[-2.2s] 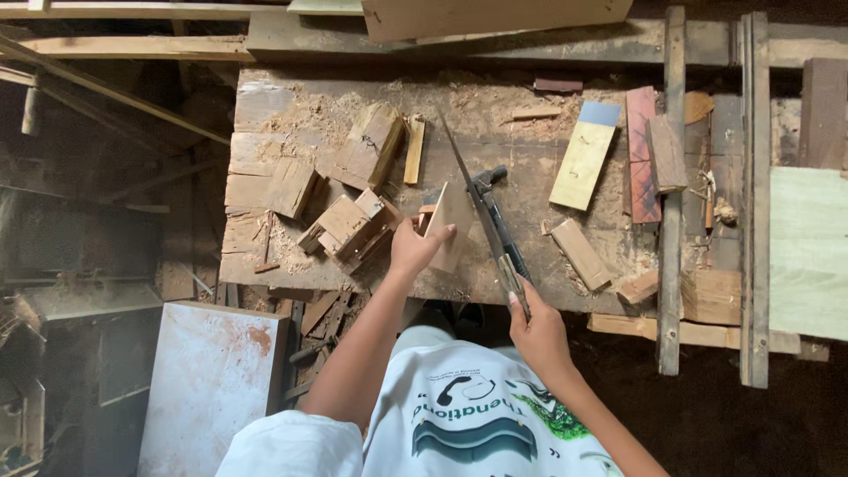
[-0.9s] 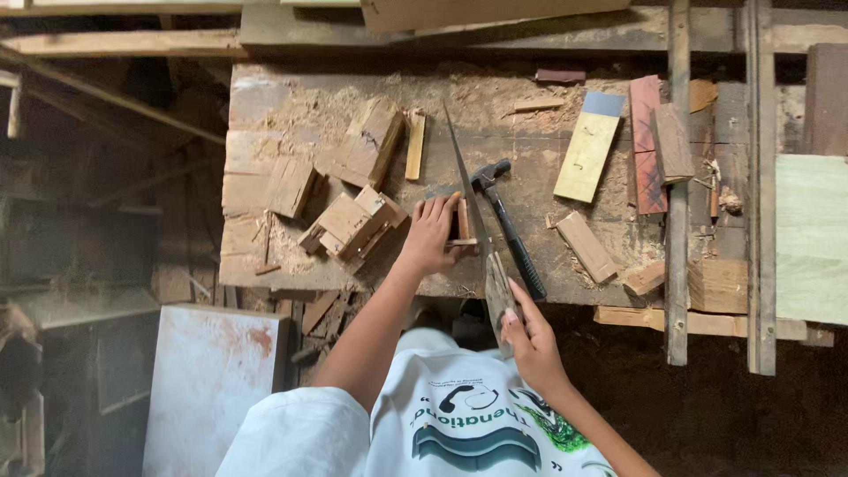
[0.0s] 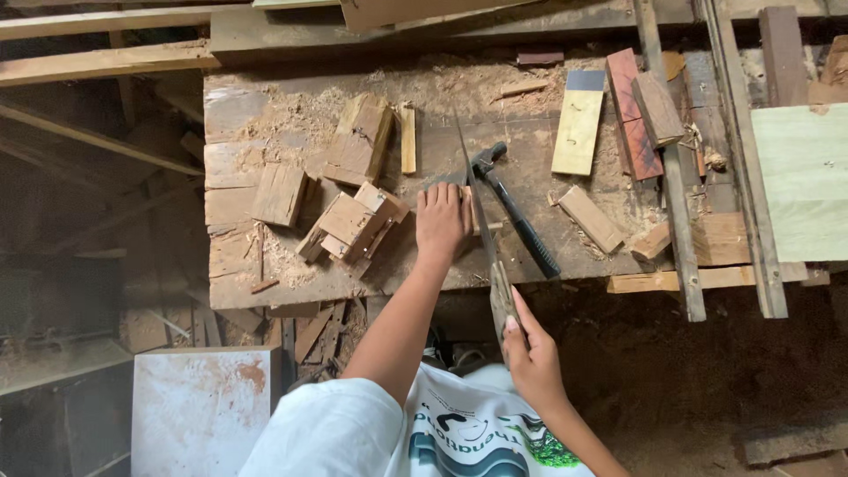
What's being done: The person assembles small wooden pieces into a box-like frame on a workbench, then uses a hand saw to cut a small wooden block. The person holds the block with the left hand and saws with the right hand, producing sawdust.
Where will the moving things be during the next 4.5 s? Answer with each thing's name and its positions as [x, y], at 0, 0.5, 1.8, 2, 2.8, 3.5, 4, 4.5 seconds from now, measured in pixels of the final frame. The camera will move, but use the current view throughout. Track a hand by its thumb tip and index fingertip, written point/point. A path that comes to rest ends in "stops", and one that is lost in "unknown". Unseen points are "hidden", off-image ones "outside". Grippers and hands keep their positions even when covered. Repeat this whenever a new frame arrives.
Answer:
hand saw: [488, 241] [489, 253] [489, 255] [492, 257] [489, 211] [486, 231] [504, 246] [517, 280]
three-sided wooden frame: [457, 208] [456, 207] [454, 209] [455, 205] [456, 201] [457, 198] [451, 206] [439, 203]
thin flat wooden panel: [478, 229] [479, 227] [478, 228] [479, 224] [479, 224] [481, 228] [469, 255] [479, 268]
left hand: [468, 198]/[454, 192] [465, 198]/[452, 189] [464, 197]/[452, 187] [465, 194]/[452, 184] [466, 197]/[451, 186] [464, 190]/[448, 178] [464, 208]/[450, 188] [467, 285]/[465, 248]
right hand: [507, 321]/[509, 288] [510, 331]/[510, 297] [508, 327]/[510, 295] [511, 341]/[514, 307] [508, 293]/[506, 268] [501, 315]/[503, 290] [516, 336]/[515, 307] [542, 352]/[534, 326]

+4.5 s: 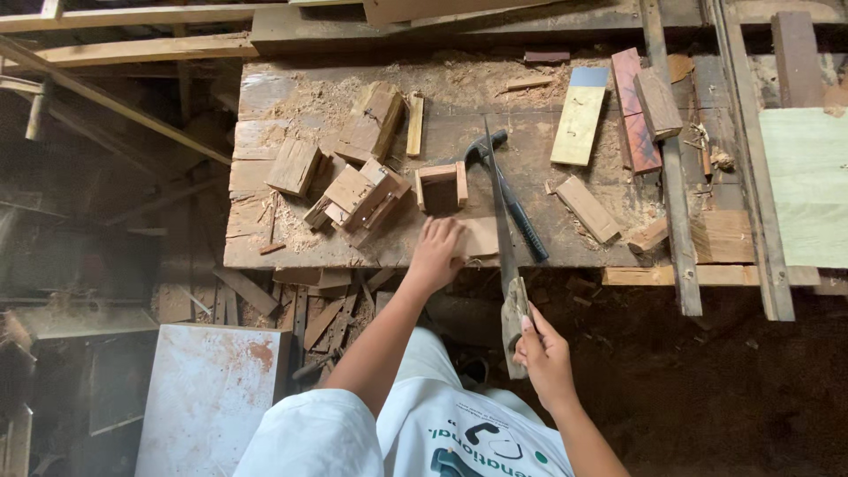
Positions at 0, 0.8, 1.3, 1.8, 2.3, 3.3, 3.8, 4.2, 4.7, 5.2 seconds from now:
hand saw: [505, 249] [493, 228] [494, 234] [500, 273] [509, 241] [486, 165] [482, 150] [475, 142] [476, 155] [481, 228]
thin flat wooden panel: [470, 238] [486, 228] [487, 232] [489, 227] [473, 250] [473, 172] [475, 162] stops
left hand: [461, 260]/[461, 223] [481, 220]/[472, 211] [480, 225]/[474, 211] [480, 219]/[476, 212] [463, 275]/[466, 236] [462, 161]/[457, 161] [462, 147]/[456, 157] stops
right hand: [524, 319]/[520, 297] [504, 290]/[505, 271] [502, 293]/[505, 276] [513, 341]/[513, 319] [521, 326]/[526, 296] [497, 240]/[499, 221] [490, 210]/[491, 195] [483, 193]/[486, 180] [485, 227]/[489, 214] [488, 304]/[494, 285]

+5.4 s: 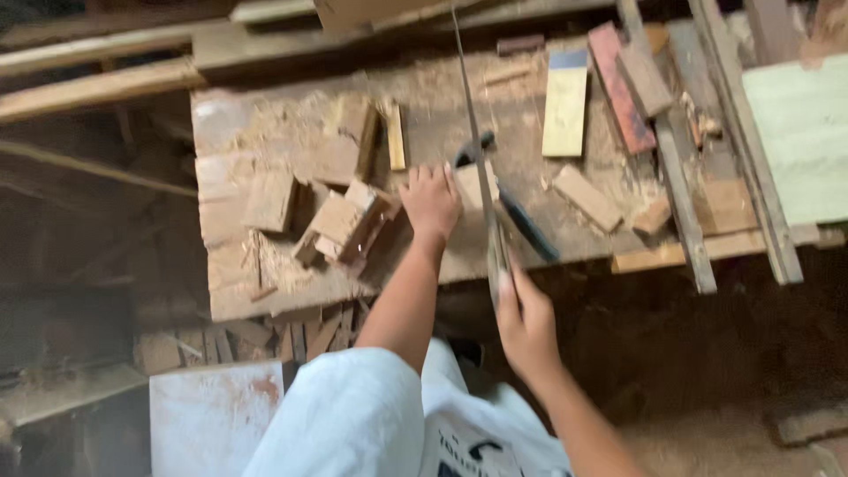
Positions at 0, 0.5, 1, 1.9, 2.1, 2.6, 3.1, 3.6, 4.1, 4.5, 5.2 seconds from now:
hand saw: [482, 172] [466, 156] [477, 216] [462, 154] [461, 158] [482, 249] [487, 165] [460, 162] [477, 229] [505, 209] [465, 179]
right hand: [503, 283]/[505, 254] [483, 225]/[485, 206] [499, 299]/[500, 276] [480, 222]/[481, 203] [480, 225]/[481, 205] [508, 333]/[510, 305] [510, 274]/[507, 241] [489, 234]/[486, 209] [505, 316]/[506, 291] [531, 331]/[526, 299] [494, 258]/[494, 235]

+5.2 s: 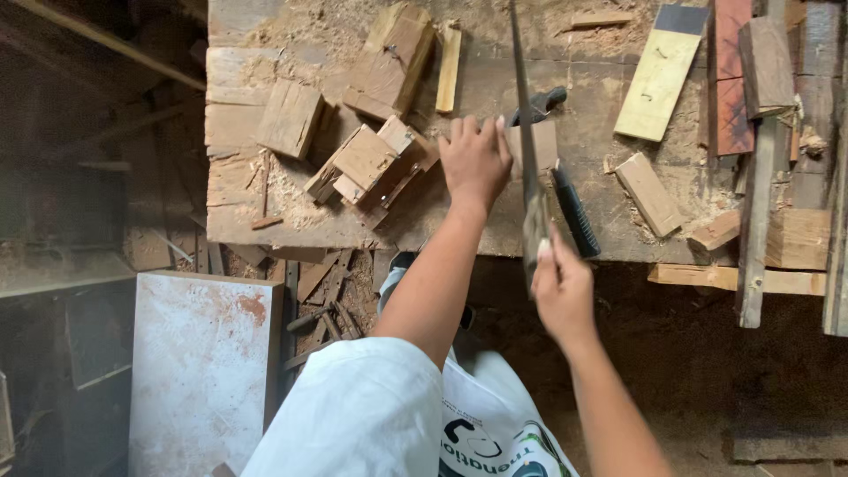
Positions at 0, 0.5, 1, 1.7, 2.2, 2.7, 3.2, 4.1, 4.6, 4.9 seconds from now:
hand saw: [527, 152] [532, 265] [541, 130] [530, 225] [578, 165] [584, 151] [556, 167] [593, 248] [562, 198] [534, 160]
thin flat wooden panel: [521, 146] [525, 152] [522, 152] [525, 154] [518, 163] [516, 169] [513, 175] [540, 171] [508, 165] [514, 161]
left hand: [501, 127]/[493, 133] [501, 124]/[492, 134] [500, 126]/[488, 137] [500, 127]/[490, 131] [509, 153]/[493, 114] [485, 186]/[502, 176] [507, 189]/[497, 178] [520, 184]/[518, 154] [508, 127]/[490, 112] [500, 116]/[485, 135]
right hand: [541, 252]/[543, 225] [550, 373]/[556, 344] [540, 245]/[547, 209] [543, 341]/[545, 313] [563, 319]/[565, 277] [573, 306]/[588, 256] [567, 279]/[582, 225] [590, 365]/[606, 321] [570, 304]/[574, 261] [549, 241]/[551, 208]

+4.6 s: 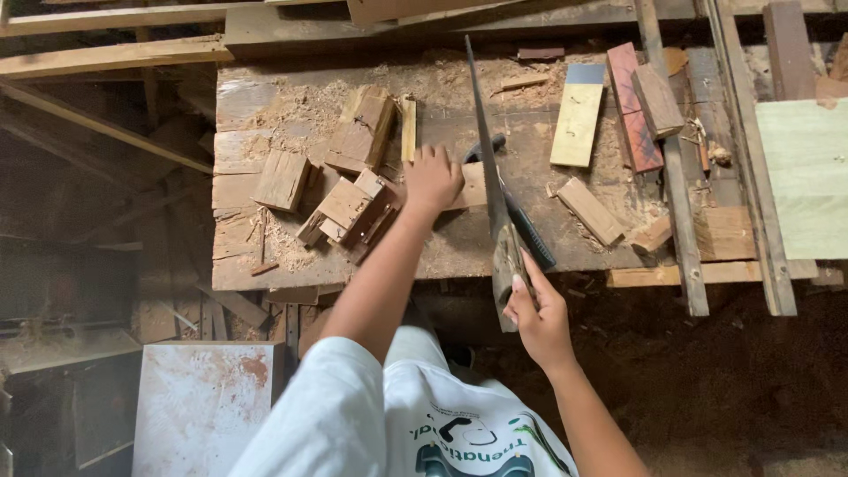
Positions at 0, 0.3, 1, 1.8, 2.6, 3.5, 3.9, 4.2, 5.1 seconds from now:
hand saw: [494, 196] [470, 172] [466, 165] [463, 153] [494, 262] [477, 206] [495, 270] [485, 141] [500, 288]
left hand: [456, 156]/[442, 147] [450, 149]/[443, 168] [448, 152]/[445, 168] [442, 150]/[441, 172] [444, 143]/[442, 165] [444, 152]/[445, 178] [443, 150]/[442, 167] stops
right hand: [514, 282]/[515, 249] [491, 233]/[491, 209] [490, 269]/[493, 242] [483, 238]/[486, 211] [511, 343]/[516, 313] [495, 290]/[500, 262] [518, 358]/[520, 326] [504, 245]/[508, 213] [527, 387]/[531, 360]

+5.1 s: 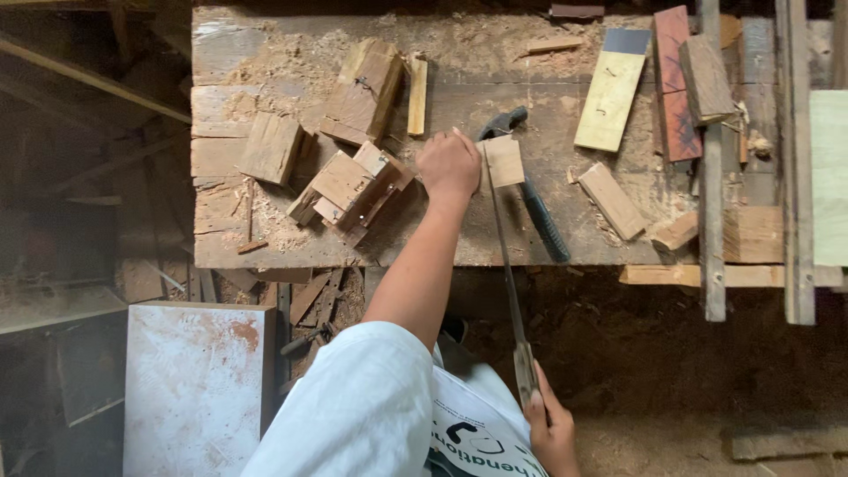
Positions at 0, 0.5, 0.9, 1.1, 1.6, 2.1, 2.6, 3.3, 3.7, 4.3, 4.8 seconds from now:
hand saw: [510, 285] [497, 135] [490, 146] [494, 215] [513, 203] [489, 139] [508, 281] [487, 119] [495, 156] [519, 289] [481, 132]
right hand: [533, 392]/[537, 362] [517, 257]/[521, 223] [507, 259]/[512, 226] [509, 311]/[515, 280] [532, 343]/[536, 307] [505, 251]/[511, 219] [529, 374]/[532, 347] [506, 238]/[511, 204] [506, 277]/[512, 244] [549, 404]/[551, 374] [501, 246]/[504, 214]

